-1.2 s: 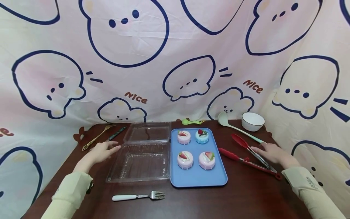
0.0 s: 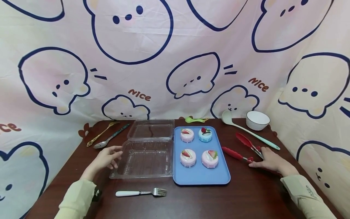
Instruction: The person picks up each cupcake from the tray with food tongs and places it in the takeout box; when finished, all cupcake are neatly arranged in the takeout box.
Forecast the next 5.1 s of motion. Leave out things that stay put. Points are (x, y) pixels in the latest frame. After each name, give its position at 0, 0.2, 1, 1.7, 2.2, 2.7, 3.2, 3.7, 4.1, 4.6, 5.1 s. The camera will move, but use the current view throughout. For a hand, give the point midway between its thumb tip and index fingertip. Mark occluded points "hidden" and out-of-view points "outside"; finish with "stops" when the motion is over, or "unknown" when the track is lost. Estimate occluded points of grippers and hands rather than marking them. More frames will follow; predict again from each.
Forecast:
red food tongs: (250, 156) (250, 156) (250, 155) (251, 150) (249, 152) (243, 163) (240, 164) (240, 164) (240, 164) (238, 153) (205, 137)
pink cupcake with red and green fruit: (210, 159) (210, 159) (210, 159) (210, 159) (210, 159) (210, 159) (210, 159) (210, 159) (210, 157) (208, 146) (176, 133)
right hand: (252, 158) (252, 157) (252, 159) (253, 155) (251, 156) (245, 167) (241, 169) (241, 169) (241, 168) (238, 158) (205, 142)

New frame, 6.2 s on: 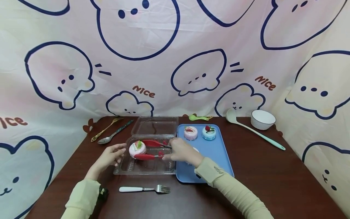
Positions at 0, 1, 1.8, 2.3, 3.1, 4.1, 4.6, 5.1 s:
red food tongs: (161, 150) (161, 152) (163, 148) (210, 138) (220, 159) stops
right hand: (163, 155) (163, 158) (165, 153) (210, 143) (220, 163) (219, 167) (219, 167) (220, 164)

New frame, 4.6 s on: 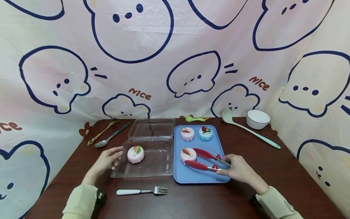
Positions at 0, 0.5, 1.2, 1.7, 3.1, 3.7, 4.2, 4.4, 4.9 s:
red food tongs: (215, 162) (216, 160) (204, 150) (181, 157) (169, 161) (166, 162) stops
pink cupcake with strawberry slice: (189, 156) (189, 152) (175, 143) (153, 154) (144, 164) (141, 165) stops
right hand: (215, 167) (216, 164) (204, 154) (182, 160) (173, 165) (170, 166) (169, 166) (168, 166) (167, 162)

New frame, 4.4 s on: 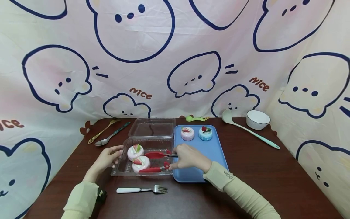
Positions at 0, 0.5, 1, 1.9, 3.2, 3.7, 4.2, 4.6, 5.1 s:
red food tongs: (166, 161) (165, 160) (170, 156) (227, 138) (227, 142) (227, 141) (228, 140) (223, 138) (209, 142)
blue cupcake with berry: (205, 133) (205, 133) (205, 133) (205, 133) (205, 133) (206, 133) (206, 130) (199, 126) (182, 131)
right hand: (168, 165) (167, 161) (171, 157) (227, 143) (226, 146) (227, 146) (228, 145) (223, 143) (208, 146)

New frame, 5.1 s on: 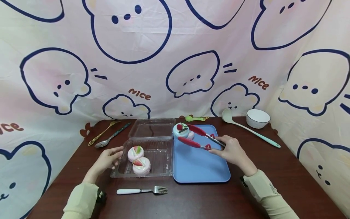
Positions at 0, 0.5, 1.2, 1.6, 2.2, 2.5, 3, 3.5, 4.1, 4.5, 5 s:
red food tongs: (208, 142) (192, 149) (184, 151) (179, 153) (177, 153) (174, 151) (172, 151) (172, 151) (172, 151) (172, 151) (185, 142)
blue cupcake with berry: (181, 131) (164, 142) (156, 148) (152, 150) (153, 150) (151, 150) (152, 151) stops
right hand: (208, 145) (192, 152) (183, 154) (179, 156) (177, 157) (175, 156) (175, 157) (175, 157) (174, 157) (173, 156) (182, 146)

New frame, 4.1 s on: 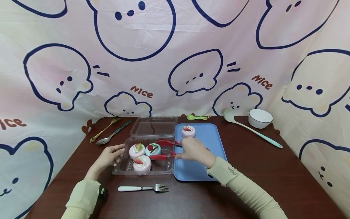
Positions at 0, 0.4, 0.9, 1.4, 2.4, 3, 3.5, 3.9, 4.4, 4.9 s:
red food tongs: (173, 150) (174, 149) (187, 141) (206, 134) (207, 137) (207, 137) (209, 138) (209, 138) (201, 145) (192, 156)
pink cupcake with strawberry slice: (189, 131) (189, 131) (189, 131) (189, 131) (189, 131) (188, 132) (188, 132) (184, 129) (171, 139) (163, 154)
right hand: (176, 156) (175, 155) (184, 145) (205, 137) (207, 143) (207, 144) (209, 142) (208, 142) (200, 150) (193, 159)

